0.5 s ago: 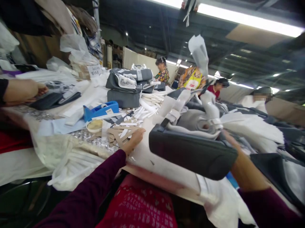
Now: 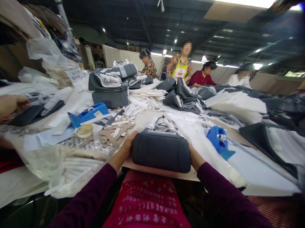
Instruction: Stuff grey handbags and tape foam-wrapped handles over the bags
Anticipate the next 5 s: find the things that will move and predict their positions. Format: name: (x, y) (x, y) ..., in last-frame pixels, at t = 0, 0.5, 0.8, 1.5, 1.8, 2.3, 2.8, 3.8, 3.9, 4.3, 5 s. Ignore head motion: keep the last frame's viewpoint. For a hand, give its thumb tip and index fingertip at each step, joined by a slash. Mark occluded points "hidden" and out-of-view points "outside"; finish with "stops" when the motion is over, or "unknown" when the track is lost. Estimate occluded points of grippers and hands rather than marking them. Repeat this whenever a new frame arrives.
grey handbag with foam-wrapped handles: (161, 149) (162, 145) (165, 142) (175, 145) (176, 145) (179, 145) (179, 144) (172, 145) (171, 145) (162, 144) (153, 146)
left hand: (139, 132)/(140, 136) (137, 131)/(139, 129) (150, 132)/(151, 126) (180, 144)/(176, 139) (181, 144)/(179, 138) (181, 144)/(180, 138) (180, 144)/(178, 138) (178, 142)/(174, 138) (178, 142)/(175, 138) (142, 138)/(139, 135) (131, 150)/(134, 146)

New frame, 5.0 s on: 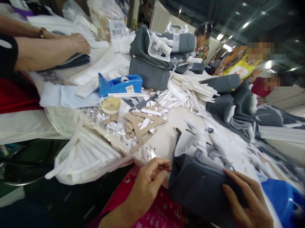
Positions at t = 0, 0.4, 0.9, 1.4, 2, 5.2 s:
grey handbag with foam-wrapped handles: (205, 184) (206, 182) (207, 181) (208, 187) (211, 188) (211, 170)
left hand: (169, 173)/(172, 165) (185, 172)/(191, 168) (183, 169)/(187, 155) (184, 171)/(188, 170) (193, 176)/(189, 171) (203, 147)/(196, 138)
right hand: (226, 185)/(225, 171) (223, 183)/(225, 174) (184, 172)/(180, 163) (191, 179)/(192, 182) (189, 179)/(189, 180) (237, 175)/(251, 153)

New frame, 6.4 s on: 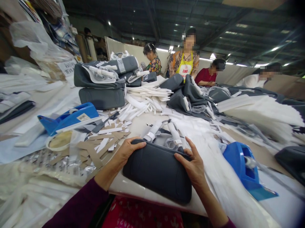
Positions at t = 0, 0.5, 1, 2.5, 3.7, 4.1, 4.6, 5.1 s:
right hand: (177, 153)/(187, 138) (176, 152)/(186, 140) (176, 142)/(180, 135) (158, 140)/(164, 123) (159, 135)/(157, 120) (160, 147)/(159, 145) (159, 154)/(157, 153) (158, 155)/(157, 155)

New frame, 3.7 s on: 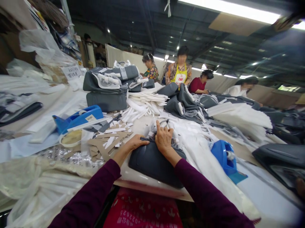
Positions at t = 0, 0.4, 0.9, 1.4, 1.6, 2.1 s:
left hand: (150, 142)/(148, 143) (150, 143)/(147, 143) (150, 142)/(147, 141) (144, 140)/(144, 139) (143, 143)/(139, 143) unknown
right hand: (159, 133)/(157, 120) (160, 142)/(159, 141) (159, 148)/(157, 148) (159, 149)/(158, 150) (158, 149)/(157, 149) (158, 153)/(156, 151)

